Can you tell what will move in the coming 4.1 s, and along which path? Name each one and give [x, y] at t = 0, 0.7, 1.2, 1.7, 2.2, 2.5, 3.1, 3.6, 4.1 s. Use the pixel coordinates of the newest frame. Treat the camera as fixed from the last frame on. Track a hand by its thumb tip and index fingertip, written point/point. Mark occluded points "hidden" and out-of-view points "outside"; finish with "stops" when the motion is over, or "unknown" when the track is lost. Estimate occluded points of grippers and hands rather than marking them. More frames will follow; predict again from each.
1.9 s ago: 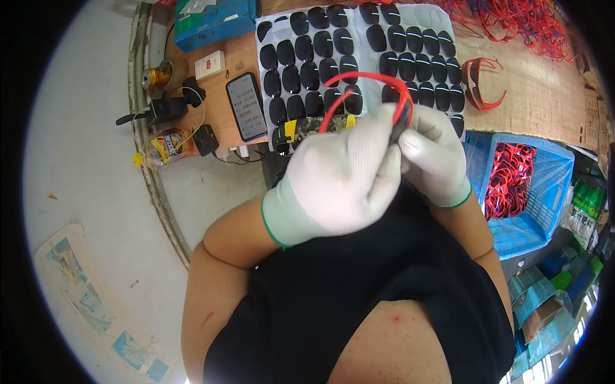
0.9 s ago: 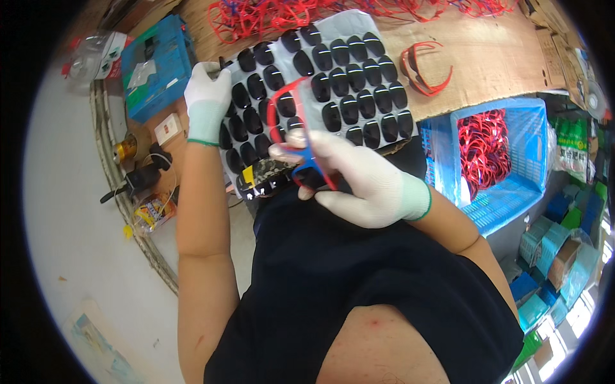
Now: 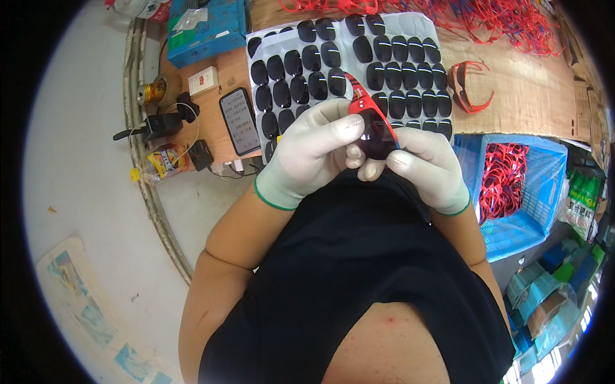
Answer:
red and blue sunglasses frame: [375, 130] [376, 116] [379, 126] [485, 86] [458, 80] [461, 86] stops
dark sunglass lens: [375, 135] [373, 122] [387, 124] [491, 82] [469, 75] hidden hidden hidden hidden
left hand: [353, 119]/[382, 119] [369, 120]/[374, 118] [367, 139]/[380, 123] [318, 97]/[330, 91] [325, 148]/[325, 143] [280, 193]/[279, 190] [282, 212]/[279, 219] [286, 190]/[281, 190] [246, 102]/[248, 93]
right hand: [390, 152]/[373, 156] [385, 138]/[380, 134] [387, 167]/[379, 143] [470, 103]/[482, 89] [452, 96]/[462, 83] [482, 128]/[479, 118] [426, 196]/[417, 192] [402, 194]/[392, 185] [393, 155]/[382, 149]

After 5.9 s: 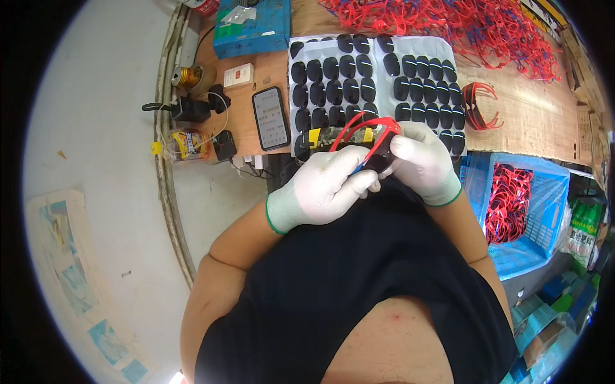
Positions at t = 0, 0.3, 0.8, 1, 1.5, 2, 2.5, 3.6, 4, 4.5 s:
red and blue sunglasses frame: [375, 152] [377, 146] [376, 135] [390, 130] [410, 163] [430, 123] [425, 133] [407, 145] [404, 139] [405, 138]
dark sunglass lens: [381, 156] [384, 149] [374, 139] [387, 138] [402, 176] [421, 150] [410, 166] hidden hidden hidden
dark sunglass lens: [345, 43] [345, 43] [345, 43] [345, 43] [345, 43] [338, 44] [349, 84] [402, 153] [400, 142] [401, 141]
left hand: [366, 167]/[375, 164] [371, 163]/[373, 161] [373, 159]/[374, 131] [381, 159]/[385, 132] [393, 190]/[406, 169] [339, 51]/[329, 33] [338, 72]/[335, 72] [392, 130]/[395, 137] [384, 135]/[394, 137] [393, 145]/[396, 143]
right hand: [393, 136]/[375, 148] [397, 138]/[382, 149] [387, 152]/[383, 158] [396, 149]/[393, 161] [421, 177]/[425, 140] [455, 157]/[438, 141] [426, 189]/[426, 124] [414, 164]/[409, 168] [412, 155]/[406, 164] [409, 158]/[403, 159]

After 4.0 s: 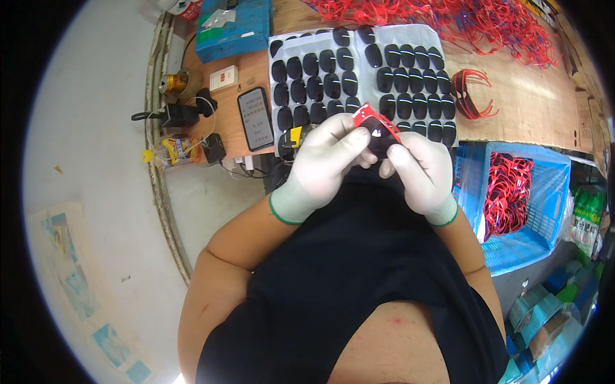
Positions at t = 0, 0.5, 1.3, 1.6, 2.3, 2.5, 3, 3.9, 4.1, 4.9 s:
red and blue sunglasses frame: [382, 132] [382, 131] [378, 140] [363, 98] [386, 124] [464, 74] [457, 96] [467, 98] [461, 97] [463, 94]
dark sunglass lens: [379, 136] [379, 135] [376, 144] [360, 100] [401, 121] [465, 73] [458, 92] stops
left hand: [359, 130]/[372, 131] [369, 139]/[374, 138] [365, 156]/[365, 161] [332, 103]/[355, 103] [385, 111]/[395, 111] [376, 104]/[386, 108] [381, 115]/[388, 117] [391, 131]/[397, 134] [390, 131]/[396, 134] [388, 136]/[395, 137]
right hand: [391, 149]/[386, 158] [388, 153]/[383, 154] [382, 170]/[385, 155] [374, 128]/[383, 117] [400, 140]/[412, 138] [461, 93]/[462, 92] [456, 97]/[457, 101] [465, 110]/[467, 92] [462, 105]/[461, 94] [460, 103]/[465, 94]

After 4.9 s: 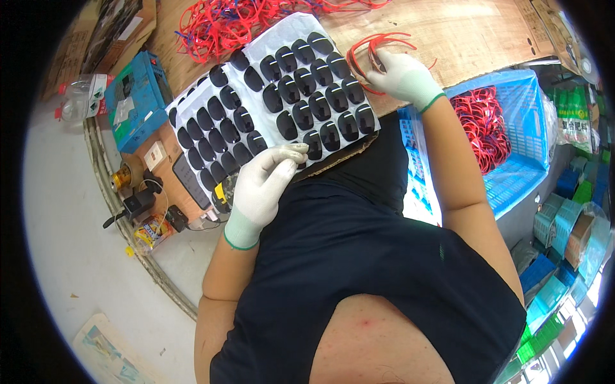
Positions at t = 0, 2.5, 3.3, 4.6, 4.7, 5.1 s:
red and blue sunglasses frame: [376, 60] [359, 75] [379, 64] [370, 63] stops
red and blue sunglasses frame: hidden hidden hidden [132, 50] [143, 71] [217, 173]
dark sunglass lens: [239, 60] [239, 60] [239, 60] [237, 62] [233, 66] [267, 167]
left hand: [289, 164]/[301, 157] [295, 174]/[307, 168] [290, 161]/[301, 155] [149, 47]/[145, 49] [157, 69]/[153, 68] [228, 189]/[216, 163]
right hand: [376, 72]/[381, 58] [510, 179]/[537, 127] [375, 69]/[385, 70] [244, 66]/[249, 59] [238, 73]/[240, 66] [282, 175]/[261, 161]

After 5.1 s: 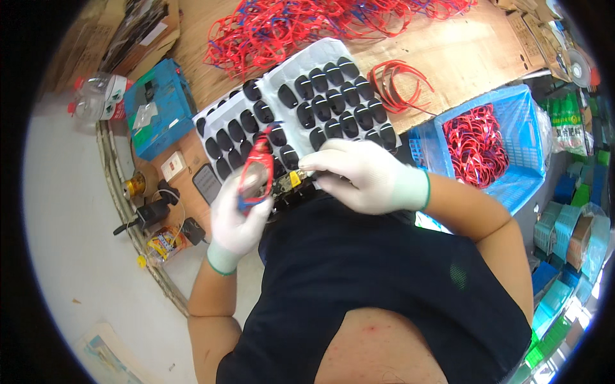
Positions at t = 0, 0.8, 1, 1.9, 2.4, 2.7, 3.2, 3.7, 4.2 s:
red and blue sunglasses frame: [256, 182] [289, 206] [285, 207] [292, 194] [294, 203] [286, 198] [287, 175] [290, 142] [296, 134]
dark sunglass lens: [315, 175] [288, 215] [283, 215] [291, 202] [290, 215] [285, 204] [284, 190] [291, 146] [320, 140]
left hand: [266, 199]/[256, 172] [285, 231]/[296, 223] [276, 232]/[293, 222] [285, 219]/[292, 205] [280, 226]/[292, 225] [285, 219]/[290, 192] [290, 207]/[274, 173] [292, 164]/[288, 129] [255, 96]/[240, 85]
right hand: [326, 183]/[309, 169] [302, 197]/[289, 206] [298, 198]/[283, 207] [302, 181]/[304, 195] [309, 218]/[297, 210] [305, 210]/[302, 206] [294, 195]/[294, 197] [299, 165]/[312, 168] [342, 158]/[333, 147]

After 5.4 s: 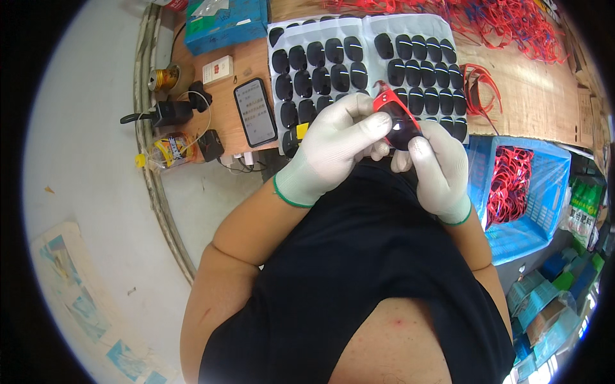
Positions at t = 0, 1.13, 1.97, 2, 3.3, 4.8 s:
red and blue sunglasses frame: [400, 121] [384, 119] [392, 127] [392, 127] [391, 122] [469, 82]
dark sunglass lens: [398, 127] [383, 129] [391, 132] [391, 132] [388, 127] hidden
left hand: [382, 118]/[386, 116] [377, 129]/[379, 124] [370, 119]/[387, 117] [370, 118]/[386, 116] [376, 151]/[370, 150] [398, 125]/[405, 126]
right hand: [415, 142]/[398, 136] [407, 139]/[399, 135] [406, 153]/[393, 158] [405, 152]/[394, 157] [395, 160]/[391, 148] [463, 88]/[472, 90]

